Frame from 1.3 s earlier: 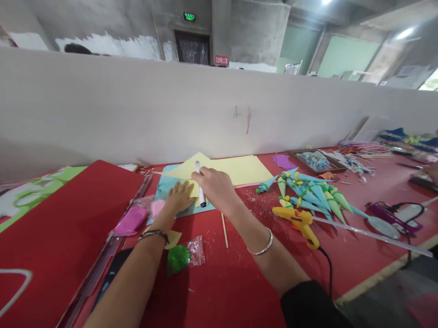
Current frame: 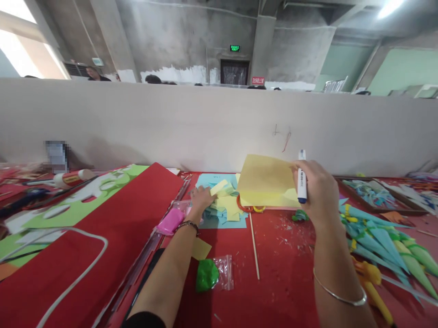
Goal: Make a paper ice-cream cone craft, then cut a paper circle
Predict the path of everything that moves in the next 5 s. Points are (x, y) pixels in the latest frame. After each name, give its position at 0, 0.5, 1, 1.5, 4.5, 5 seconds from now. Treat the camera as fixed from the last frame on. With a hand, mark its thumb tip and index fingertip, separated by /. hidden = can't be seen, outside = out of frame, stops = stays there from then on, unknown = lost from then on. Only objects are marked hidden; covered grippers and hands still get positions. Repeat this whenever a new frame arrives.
large yellow paper sheet: (267, 179) (264, 182) (266, 183) (247, 189) (268, 295) (268, 295)
white marker with blue end: (302, 177) (297, 179) (300, 178) (289, 191) (144, 259) (145, 260)
large red paper sheet: (103, 251) (103, 251) (103, 251) (103, 251) hidden (97, 235)
orange and pink pen: hidden hidden hidden hidden (125, 278) (136, 270)
left hand: (213, 194)/(209, 189) (214, 193)/(211, 187) (215, 192)/(215, 187) (172, 255)/(181, 235) unknown
right hand: (297, 174)/(288, 167) (292, 177)/(282, 169) (292, 176)/(283, 168) (284, 189)/(270, 179) (150, 247)/(140, 255) (143, 248)/(147, 251)

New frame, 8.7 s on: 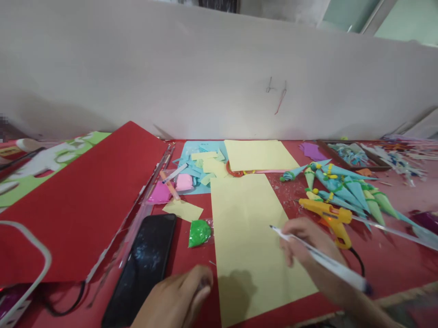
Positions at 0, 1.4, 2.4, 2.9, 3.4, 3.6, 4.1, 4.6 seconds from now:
large yellow paper sheet: (255, 239) (260, 248) (253, 261) (253, 269) (237, 262) stops
white marker with blue end: (322, 260) (305, 277) (270, 225) (243, 194) (261, 193) (223, 182) (246, 168) (251, 251)
wooden stick: hidden hidden (243, 190) (240, 181) (244, 182) hidden hidden hidden
right hand: (292, 234)/(288, 237) (277, 269)/(273, 275) (261, 223)/(258, 217) (249, 200)/(242, 191) (261, 188)/(256, 192) (229, 177)/(223, 179) (231, 166)/(228, 169) (243, 257)/(238, 239)

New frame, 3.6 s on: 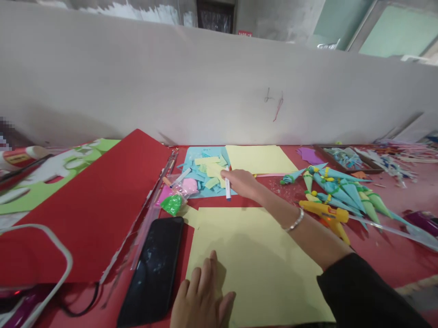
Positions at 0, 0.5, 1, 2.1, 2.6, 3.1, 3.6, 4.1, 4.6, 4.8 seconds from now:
white marker with blue end: (227, 185) (250, 171) (257, 251) (259, 254) (261, 254) (265, 252) (259, 238) (247, 278) (238, 233) (239, 234)
small yellow paper strip: (190, 216) (190, 216) (190, 216) (186, 197) (189, 188) (206, 195) stops
left hand: (222, 286)/(217, 257) (220, 279)/(214, 249) (212, 289)/(207, 260) (181, 192)/(174, 206) (188, 207)/(183, 208) (185, 215)/(197, 200) (198, 233)/(204, 217) (198, 230)/(204, 217) (227, 319)/(229, 307) outside/(247, 321)
right hand: (233, 180)/(227, 182) (236, 169)/(233, 173) (249, 257)/(243, 239) (251, 255)/(244, 243) (252, 253)/(244, 242) (256, 253)/(249, 240) (242, 250)/(237, 254) (237, 285)/(244, 295) (240, 227)/(233, 239) (240, 228)/(234, 240)

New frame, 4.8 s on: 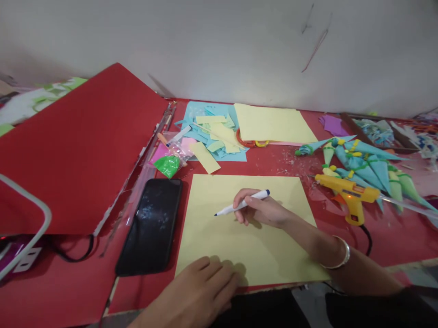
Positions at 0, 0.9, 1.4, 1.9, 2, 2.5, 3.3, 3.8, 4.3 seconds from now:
white marker with blue end: (242, 203) (247, 196) (245, 193) (255, 221) (254, 239) (240, 239) (244, 200) (230, 224) (235, 191)
left hand: (232, 296)/(240, 277) (198, 221)/(198, 225) (190, 142)/(186, 144) (195, 216)/(201, 201) (194, 214)/(202, 201) (198, 198)/(203, 200) (196, 200)/(199, 203) (196, 199)/(203, 200) (196, 198)/(202, 197)
right hand: (245, 197)/(236, 209) (248, 188)/(241, 198) (252, 177)/(242, 193) (246, 207)/(252, 218) (242, 231)/(254, 239) (231, 232)/(243, 239) (241, 196)/(239, 203) (226, 218)/(228, 226) (232, 184)/(234, 192)

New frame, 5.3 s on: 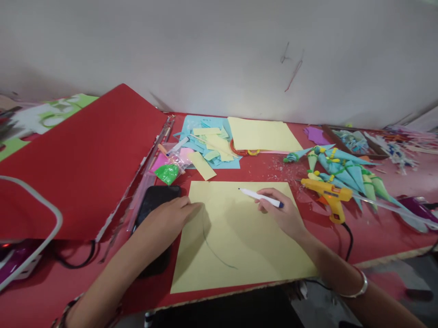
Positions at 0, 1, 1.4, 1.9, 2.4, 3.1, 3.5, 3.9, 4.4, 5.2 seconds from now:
white marker with blue end: (261, 198) (233, 190) (231, 192) (226, 208) (235, 227) (233, 224) (244, 232) (233, 198) (231, 196) (232, 214)
right hand: (261, 199)/(259, 195) (229, 188)/(232, 192) (228, 189)/(231, 195) (221, 209)/(226, 211) (229, 227)/(234, 231) (227, 224)/(228, 233) (238, 231)/(243, 243) (232, 197)/(225, 204) (227, 198)/(220, 197) (229, 205)/(224, 218)

